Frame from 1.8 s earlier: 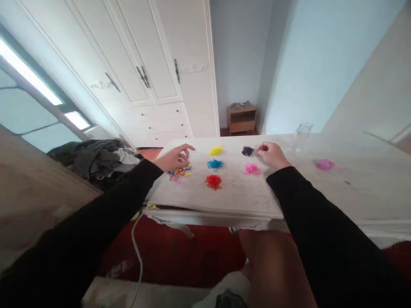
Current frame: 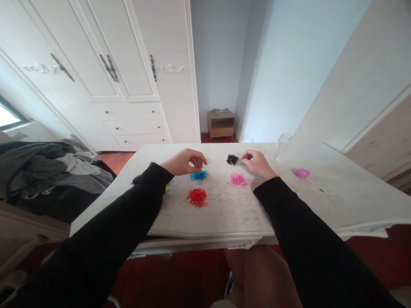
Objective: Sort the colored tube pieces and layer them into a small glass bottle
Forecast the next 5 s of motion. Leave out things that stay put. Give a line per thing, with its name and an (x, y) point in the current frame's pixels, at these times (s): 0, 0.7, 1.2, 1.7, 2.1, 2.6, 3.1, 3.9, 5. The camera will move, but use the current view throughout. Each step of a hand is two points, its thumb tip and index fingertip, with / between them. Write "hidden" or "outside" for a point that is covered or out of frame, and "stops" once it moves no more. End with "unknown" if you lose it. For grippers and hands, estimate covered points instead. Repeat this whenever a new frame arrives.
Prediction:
small yellow tube piece: (213, 169) (215, 165) (217, 164) (215, 160) (210, 159) (197, 156) hidden hidden hidden
left hand: (203, 171)/(205, 166) (215, 171)/(212, 163) (214, 169)/(213, 161) (210, 164)/(206, 158) (210, 162)/(203, 157) (196, 156)/(194, 154) (196, 154)/(194, 154) (168, 160)/(166, 161) (154, 177)/(154, 176)
right hand: (243, 160)/(242, 161) (216, 169)/(214, 171) (219, 164)/(219, 167) (226, 157)/(226, 161) (228, 155)/(229, 159) (231, 157)/(231, 160) (231, 159)/(231, 161) (236, 154)/(239, 161) (237, 157)/(240, 164)

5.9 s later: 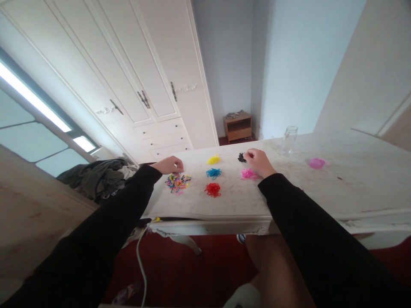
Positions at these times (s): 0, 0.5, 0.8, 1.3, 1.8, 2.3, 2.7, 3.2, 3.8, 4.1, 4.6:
small black tube piece: hidden hidden hidden (199, 165) (210, 154) (231, 152) (232, 160) (234, 158) (245, 153) (247, 151) hidden
left hand: (185, 173)/(181, 172) (187, 175)/(187, 174) (186, 174)/(189, 173) (200, 168)/(198, 167) (214, 155)/(211, 151) (230, 152)/(230, 149) (234, 163)/(233, 155) (230, 163)/(230, 155) (220, 168)/(224, 164) (223, 166)/(225, 164) (224, 159)/(224, 157)
right hand: (245, 155)/(248, 161) (245, 156)/(248, 161) (245, 156)/(248, 162) (246, 156)/(249, 162) (245, 156)/(249, 161) (242, 154)/(246, 159) (233, 161)/(231, 159) (235, 158)/(234, 160) (247, 153)/(246, 155) (249, 153)/(249, 153) (249, 153)/(249, 153)

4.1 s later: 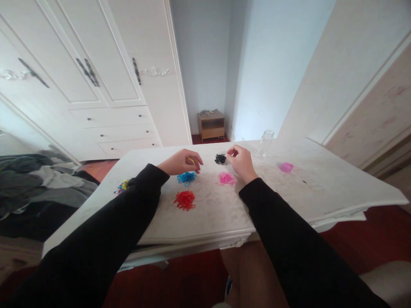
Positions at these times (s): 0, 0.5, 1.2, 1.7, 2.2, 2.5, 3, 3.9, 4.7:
left hand: (198, 170)/(201, 167) (200, 161)/(200, 159) (155, 173)/(155, 163) (155, 187)/(157, 174) (137, 168)/(143, 173) (136, 169)/(141, 170) (139, 185)/(137, 184) (141, 187)/(138, 183) (148, 185)/(148, 184)

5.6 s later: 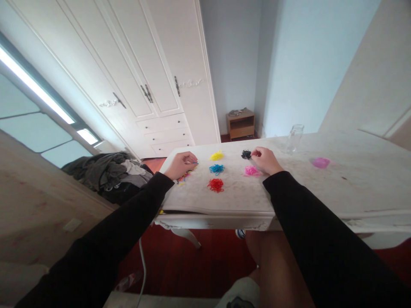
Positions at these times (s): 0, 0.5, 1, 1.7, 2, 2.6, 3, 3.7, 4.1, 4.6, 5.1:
small blue tube piece: (195, 163) (221, 146) (224, 150) (227, 153) (229, 153) (224, 154) (223, 154) (228, 155) (230, 155) (239, 146) (246, 151)
small yellow tube piece: hidden hidden hidden hidden (230, 153) (227, 149) (226, 149) (230, 151) (229, 152) (215, 151) (216, 153)
left hand: (198, 165)/(196, 163) (225, 149)/(219, 145) (227, 152)/(222, 150) (229, 156)/(228, 154) (230, 155)/(229, 154) (227, 151)/(224, 153) (228, 151)/(223, 153) (231, 153)/(227, 155) (230, 152)/(226, 154) (215, 150)/(214, 150) (215, 152)/(214, 155)
right hand: (253, 156)/(252, 158) (253, 154)/(252, 155) (233, 154)/(233, 153) (236, 148)/(237, 152) (232, 152)/(235, 156) (243, 145)/(243, 149) (241, 145)/(240, 149) (228, 157)/(227, 158) (231, 156)/(232, 158) (242, 147)/(241, 150) (248, 153)/(249, 155)

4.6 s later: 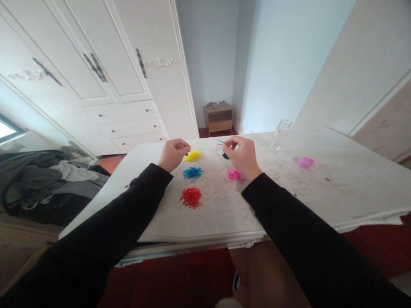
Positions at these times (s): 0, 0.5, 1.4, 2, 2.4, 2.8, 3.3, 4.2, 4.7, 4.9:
small blue tube piece: (221, 144) (229, 150) (235, 166) (232, 158) (220, 162) (213, 162) (199, 168) hidden hidden hidden
left hand: (191, 148)/(189, 149) (191, 151)/(189, 155) (198, 162)/(196, 161) (200, 155)/(200, 155) (215, 167)/(217, 158) (209, 161)/(210, 161) (197, 166)/(200, 168) (158, 161)/(157, 161) (158, 175)/(155, 174) (154, 172)/(152, 172)
right hand: (224, 146)/(224, 149) (231, 152)/(233, 155) (237, 167)/(237, 168) (233, 160)/(235, 162) (224, 165)/(226, 166) (219, 165)/(221, 165) (227, 157)/(230, 161) (234, 154)/(240, 161) stops

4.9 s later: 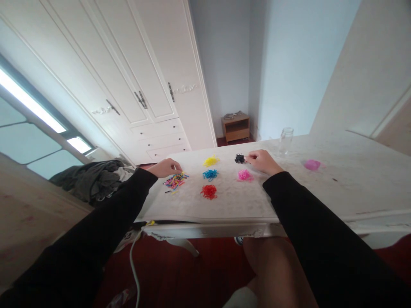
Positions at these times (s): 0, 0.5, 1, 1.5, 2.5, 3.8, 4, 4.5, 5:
small yellow tube piece: hidden hidden hidden hidden hidden (196, 167) (207, 161) (217, 156) (216, 158)
left hand: (182, 173)/(181, 173) (186, 176)/(185, 176) (187, 174)/(185, 173) (187, 174)/(184, 174) (181, 170)/(180, 173) (195, 169)/(195, 168) (208, 162)/(206, 162) (218, 157)/(213, 157) (218, 157)/(214, 158)
right hand: (245, 158)/(251, 164) (245, 159)/(250, 165) (246, 160)/(251, 165) (246, 161)/(251, 166) (245, 162)/(250, 167) (245, 162)/(249, 168) (245, 161)/(250, 167) (244, 157)/(247, 163) (215, 157)/(218, 160)

